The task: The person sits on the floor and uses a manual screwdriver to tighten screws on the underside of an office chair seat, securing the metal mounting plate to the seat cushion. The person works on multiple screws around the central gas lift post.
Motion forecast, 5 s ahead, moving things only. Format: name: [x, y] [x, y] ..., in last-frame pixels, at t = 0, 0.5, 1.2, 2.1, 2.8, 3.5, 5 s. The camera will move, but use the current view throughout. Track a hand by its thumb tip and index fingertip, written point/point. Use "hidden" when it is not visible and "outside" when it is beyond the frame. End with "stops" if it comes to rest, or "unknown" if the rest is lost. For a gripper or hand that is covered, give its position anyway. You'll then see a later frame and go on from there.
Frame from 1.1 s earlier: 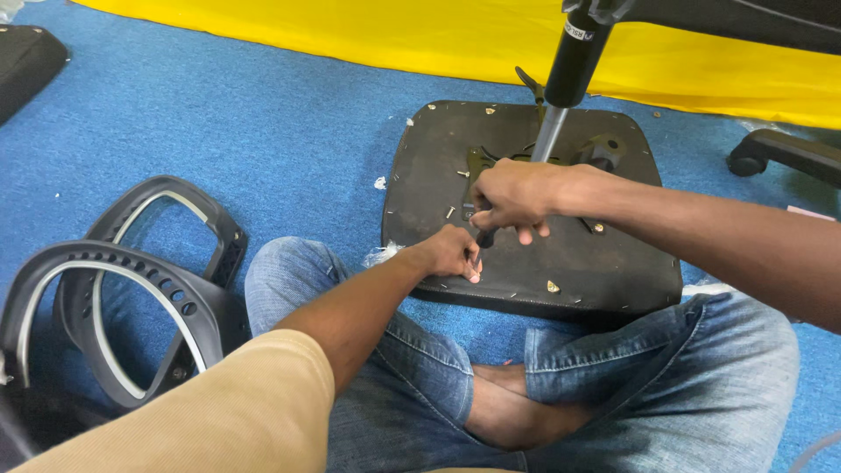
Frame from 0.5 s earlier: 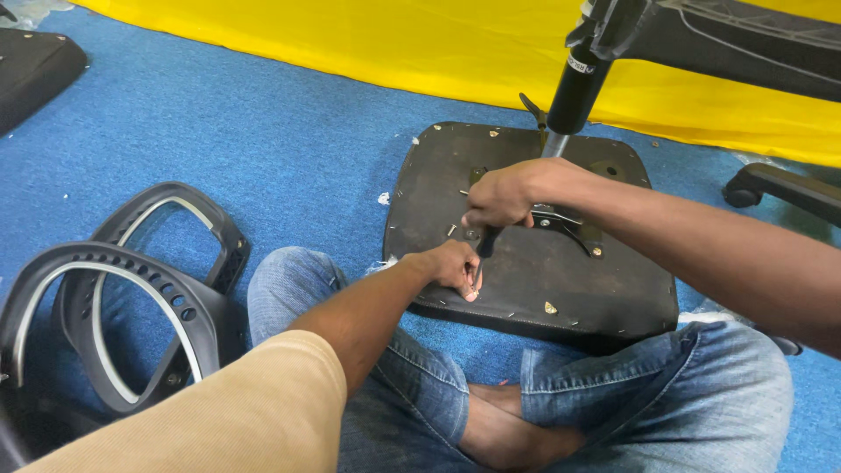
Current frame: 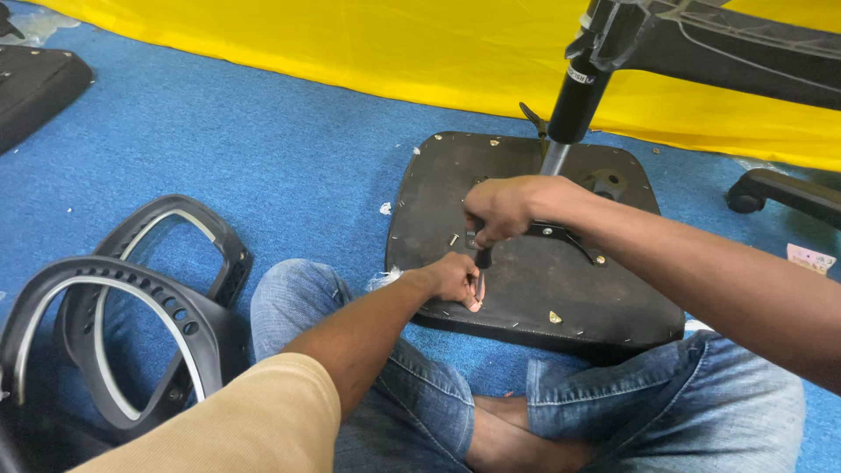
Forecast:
black-handled screwdriver: [484, 256] [486, 267] [482, 269] [482, 273] [481, 276] [486, 269] [489, 266]
right hand: [476, 247]/[485, 235] [497, 266]/[486, 252] [488, 281]/[474, 254] [469, 269]/[477, 245] [473, 275]/[478, 249] [494, 273]/[481, 250] [475, 282]/[481, 248]

